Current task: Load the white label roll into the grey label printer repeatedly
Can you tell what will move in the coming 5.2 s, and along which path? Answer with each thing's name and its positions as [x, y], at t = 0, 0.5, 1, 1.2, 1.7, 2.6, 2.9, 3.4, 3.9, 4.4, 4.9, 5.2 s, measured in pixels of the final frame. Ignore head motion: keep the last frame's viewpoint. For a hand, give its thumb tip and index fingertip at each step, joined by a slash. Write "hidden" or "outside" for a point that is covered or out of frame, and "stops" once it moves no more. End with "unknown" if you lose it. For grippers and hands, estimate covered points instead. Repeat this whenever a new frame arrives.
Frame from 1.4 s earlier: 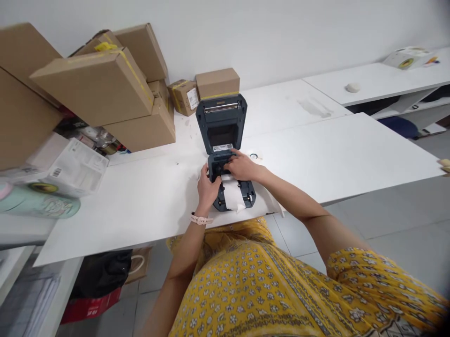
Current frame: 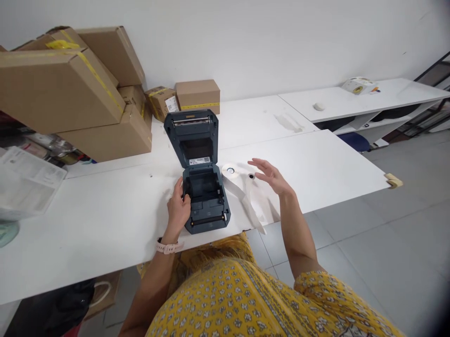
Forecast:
grey label printer: [201, 174] [203, 175] [200, 167] [202, 170] [201, 172] [202, 169] [201, 170] [201, 170] [198, 174] [204, 196] stops
large white label roll: [231, 174] [235, 173] [202, 187] stops
left hand: [188, 196]/[182, 178] [189, 196]/[183, 177] [188, 196]/[180, 178] [187, 195]/[180, 178] [188, 192]/[182, 179] [189, 191]/[185, 181] [189, 191]/[186, 181] [191, 197]/[184, 188] [203, 224]/[188, 203] [202, 234]/[190, 210] [192, 212]/[190, 198] [194, 214]/[190, 197]
right hand: [253, 177]/[250, 162] [232, 179]/[231, 163] [196, 200]/[192, 180] [195, 201]/[195, 184] [197, 237]/[193, 213] [199, 244]/[195, 219] [197, 249]/[193, 219] [200, 252]/[194, 222] [231, 118]/[213, 120] [215, 174]/[199, 172] [217, 197]/[227, 176] [216, 198]/[227, 176]

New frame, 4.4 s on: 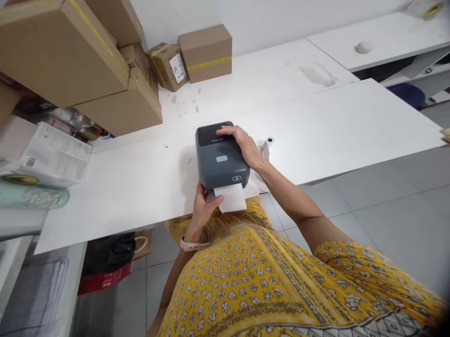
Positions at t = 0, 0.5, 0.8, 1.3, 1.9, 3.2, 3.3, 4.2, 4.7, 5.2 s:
grey label printer: [221, 157] [221, 158] [222, 157] [222, 158] [220, 159] [215, 134] [215, 135] [217, 135] [216, 138] [215, 139]
large white label roll: [219, 152] [219, 152] [219, 152] [219, 152] [219, 152] [219, 152] [219, 152] [224, 141] [248, 121] [246, 126]
left hand: [222, 193]/[207, 174] [210, 174]/[206, 163] [212, 175]/[206, 162] [220, 203]/[218, 212] [220, 204]/[217, 215] [202, 151]/[196, 139] [206, 158]/[199, 143] [205, 164]/[193, 142] stops
right hand: [234, 128]/[215, 131] [233, 159]/[243, 140] [233, 159]/[243, 140] [234, 157]/[240, 142] [233, 163]/[235, 146] [221, 47]/[216, 37] [217, 37]/[215, 30] [233, 156]/[210, 129] [247, 130]/[247, 112] [272, 143]/[267, 132]

